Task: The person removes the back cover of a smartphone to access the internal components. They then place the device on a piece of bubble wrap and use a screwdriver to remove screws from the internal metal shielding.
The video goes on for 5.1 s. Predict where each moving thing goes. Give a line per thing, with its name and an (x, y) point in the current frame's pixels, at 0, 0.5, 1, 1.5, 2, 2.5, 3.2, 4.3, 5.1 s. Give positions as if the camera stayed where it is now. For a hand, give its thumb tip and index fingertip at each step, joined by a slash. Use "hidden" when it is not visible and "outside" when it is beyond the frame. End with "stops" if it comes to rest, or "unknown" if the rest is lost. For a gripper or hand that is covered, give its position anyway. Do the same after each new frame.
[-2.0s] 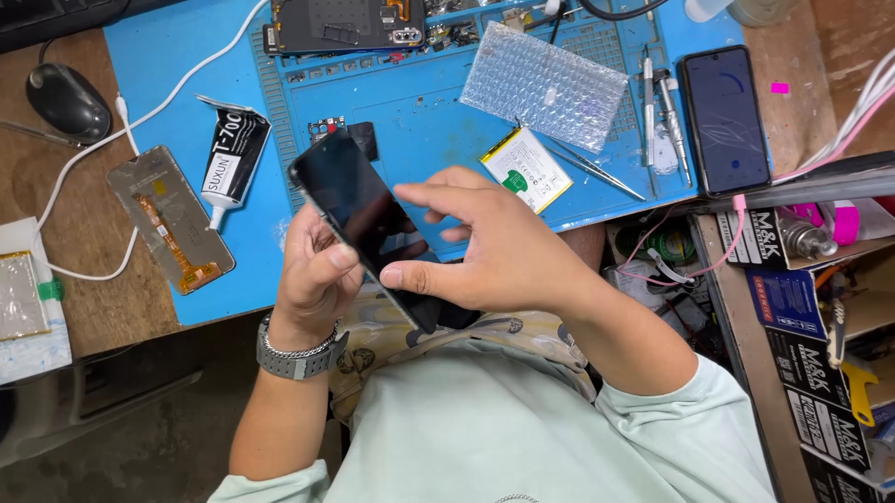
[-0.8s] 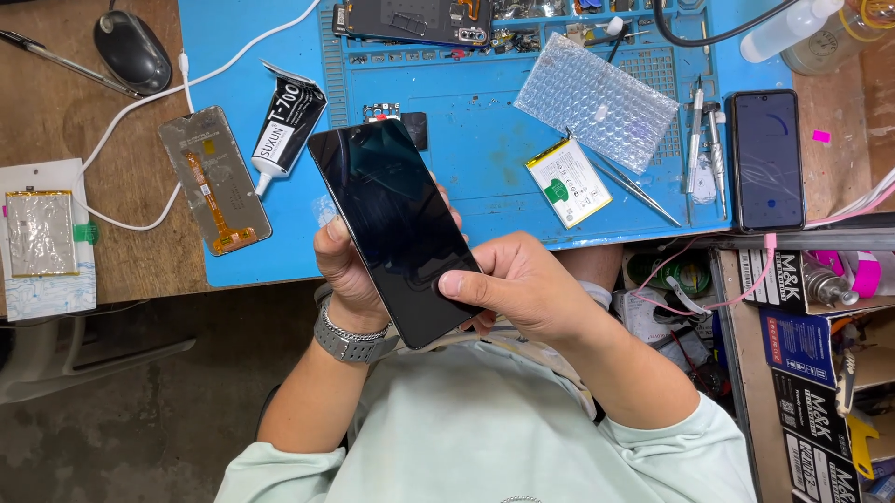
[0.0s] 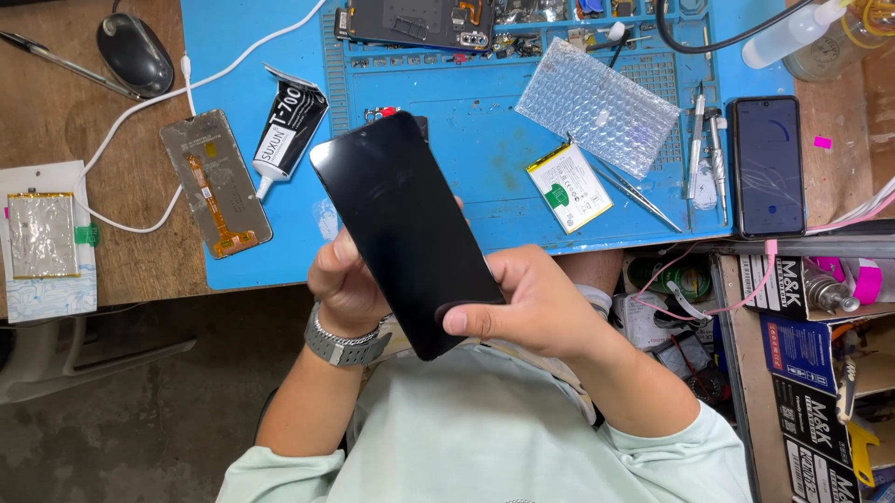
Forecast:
black smartphone with open back: (408, 235) (409, 259) (450, 286) (467, 302) (471, 284) (446, 267) (449, 240) (468, 246) (473, 253)
left hand: (341, 234)/(363, 205) (355, 222)/(366, 202) (441, 263)/(445, 269) (458, 278)/(472, 297) (474, 271)/(478, 286) (429, 240)/(443, 233) (413, 240)/(420, 207) (454, 255)/(454, 235) (452, 261)/(456, 247)
right hand: (444, 322)/(476, 324) (467, 312)/(499, 328) (473, 295)/(486, 242) (488, 267)/(488, 251) (480, 253)/(484, 239) (476, 301)/(478, 266) (510, 284)/(482, 274) (467, 275)/(467, 254) (467, 280)/(464, 264)

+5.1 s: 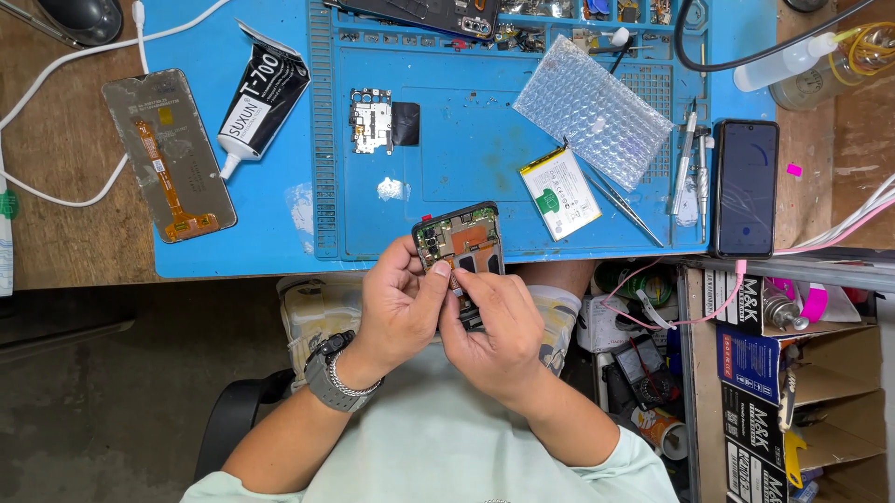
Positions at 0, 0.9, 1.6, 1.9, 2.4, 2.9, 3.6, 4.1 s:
black smartphone with open back: (463, 260) (465, 274) (515, 363) (513, 356) (514, 350) (497, 317) (474, 300) (460, 279)
left hand: (438, 266)/(443, 251) (448, 282)/(446, 266) (462, 365)/(487, 341) (473, 357)/(484, 338) (474, 346)/(482, 333) (474, 321)/(470, 314) (449, 290)/(453, 287) (445, 259)/(447, 238)
right hand: (455, 288)/(454, 273) (468, 313)/(491, 296) (490, 362)/(493, 343) (492, 354)/(496, 337) (480, 341)/(495, 333) (482, 323)/(494, 323) (471, 312)/(480, 285) (448, 324)/(461, 273)

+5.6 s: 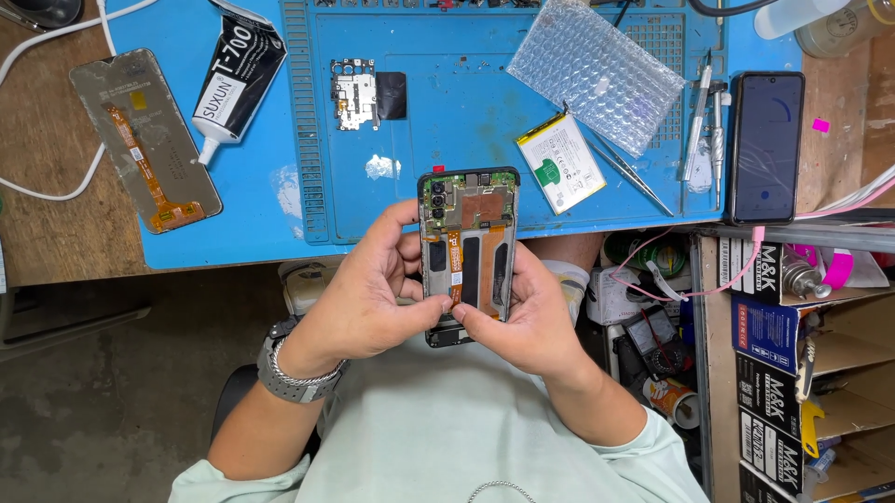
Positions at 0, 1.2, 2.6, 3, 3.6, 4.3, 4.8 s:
left hand: (449, 304)/(450, 208) (449, 306)/(451, 211) (458, 300)/(448, 221) (459, 302)/(445, 220) (460, 296)/(441, 210) (449, 282)/(421, 203) (439, 279)/(415, 207)
right hand: (454, 305)/(466, 255) (452, 304)/(467, 256) (453, 299)/(465, 267) (455, 304)/(467, 267) (457, 304)/(468, 268) (447, 319)/(454, 287) (447, 319)/(453, 290)

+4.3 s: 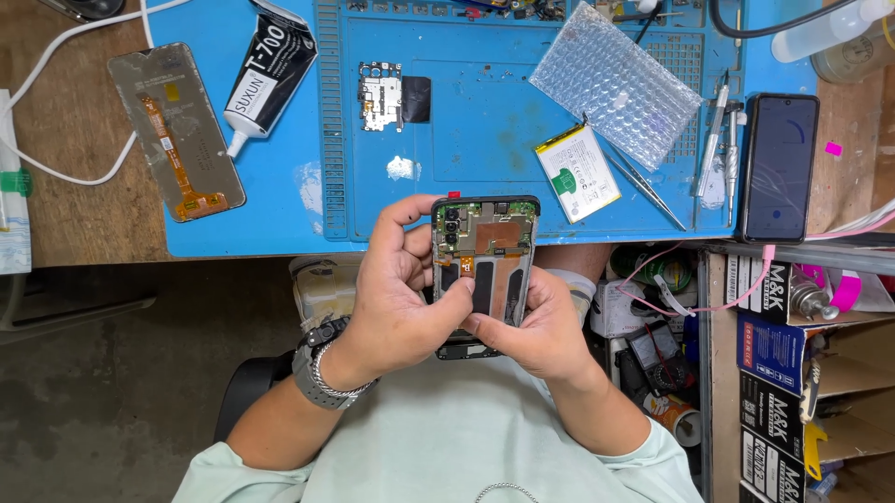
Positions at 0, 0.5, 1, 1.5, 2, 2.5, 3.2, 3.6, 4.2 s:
black smartphone with open back: (481, 274) (482, 273) (489, 276) (480, 277) (476, 276) (481, 275) (504, 273) (504, 275) (478, 281)
left hand: (467, 282)/(444, 203) (457, 278)/(438, 207) (465, 275)/(445, 210) (462, 271)/(443, 209) (457, 266)/(436, 212) (460, 264)/(438, 207) (470, 297)/(470, 221) (475, 281)/(463, 221) (471, 264)/(462, 223)
right hand: (461, 319)/(469, 288) (460, 320)/(468, 291) (453, 294)/(456, 295) (459, 307)/(466, 299) (456, 306)/(461, 297) (461, 300)/(466, 293) (468, 269)/(481, 285) (467, 268)/(481, 261) (462, 283)/(472, 260)

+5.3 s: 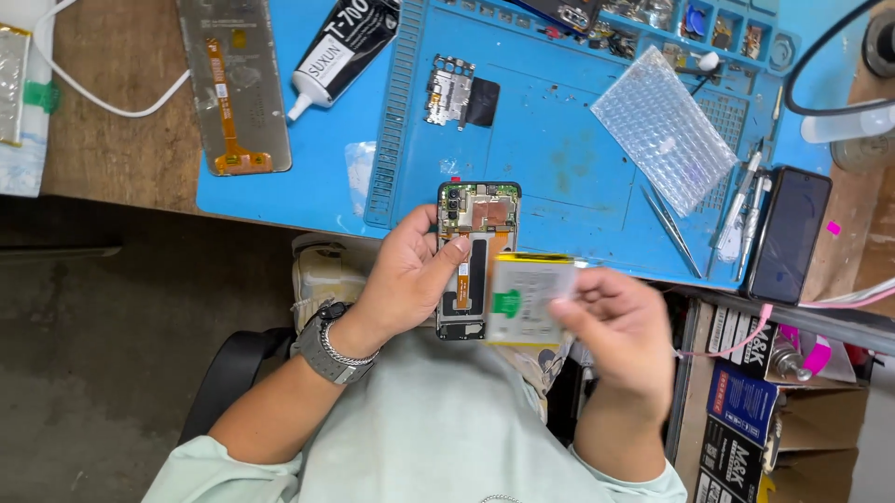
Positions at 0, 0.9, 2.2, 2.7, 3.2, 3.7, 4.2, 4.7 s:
black smartphone with open back: (475, 260) (502, 284) (519, 308) (521, 312) (521, 313) (530, 316) (529, 314) (520, 308)
white phone battery with green sticker: (531, 299) (509, 306) (518, 331) (520, 336) (520, 338) (528, 337) (526, 334) (518, 328)
left hand: (466, 240)/(468, 220) (503, 282)/(519, 226) (512, 313)/(527, 234) (493, 301)/(513, 243) (489, 301)/(505, 242) (514, 327)/(521, 248) (515, 324)/(529, 243) (512, 313)/(515, 232)
right hand: (557, 303)/(558, 293) (521, 307)/(542, 313) (540, 309)/(548, 288) (544, 314)/(553, 298) (538, 323)/(549, 305) (547, 322)/(561, 311) (542, 310)/(551, 305) (532, 303)/(546, 291)

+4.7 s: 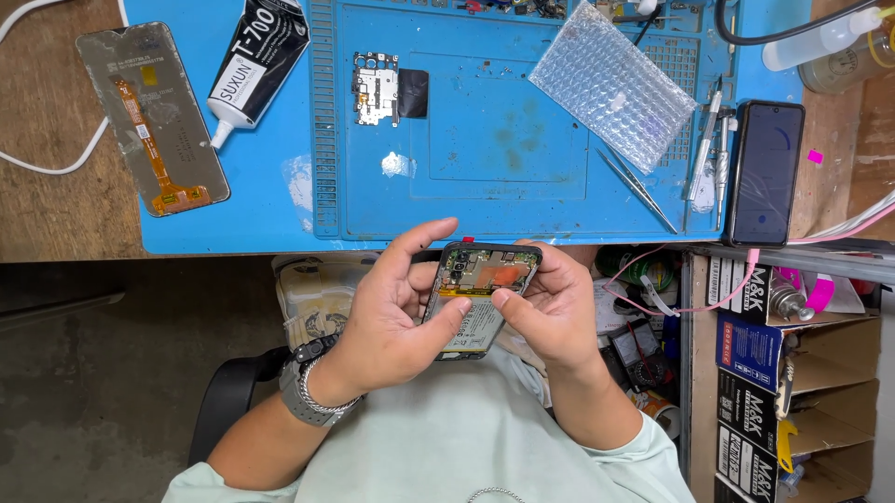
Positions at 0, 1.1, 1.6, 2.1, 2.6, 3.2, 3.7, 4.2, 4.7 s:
black smartphone with open back: (475, 299) (484, 303) (483, 298) (476, 296) (385, 264) (340, 256) (351, 259) (400, 241) (447, 222)
white phone battery with green sticker: (468, 321) (477, 327) (476, 320) (469, 318) (394, 287) (352, 278) (365, 282) (412, 266) (461, 244)
bubble wrap pouch: (611, 85) (611, 85) (611, 85) (611, 85) (603, 66) (592, 55) (646, 47) (483, 178) (483, 178)
left hand: (466, 306)/(455, 223) (472, 308)/(459, 222) (472, 313)/(458, 226) (466, 303)/(451, 220) (376, 261)/(335, 194) (328, 253)/(277, 191) (335, 257)/(302, 202) (386, 231)/(341, 175) (439, 229)/(405, 186)
right hand: (489, 291)/(502, 276) (500, 293)/(506, 274) (497, 289)/(505, 282) (485, 282)/(497, 270) (583, 124)/(594, 96) (599, 105)/(593, 101) (682, 93)/(673, 83) (504, 245)/(505, 213) (441, 289)/(489, 195)

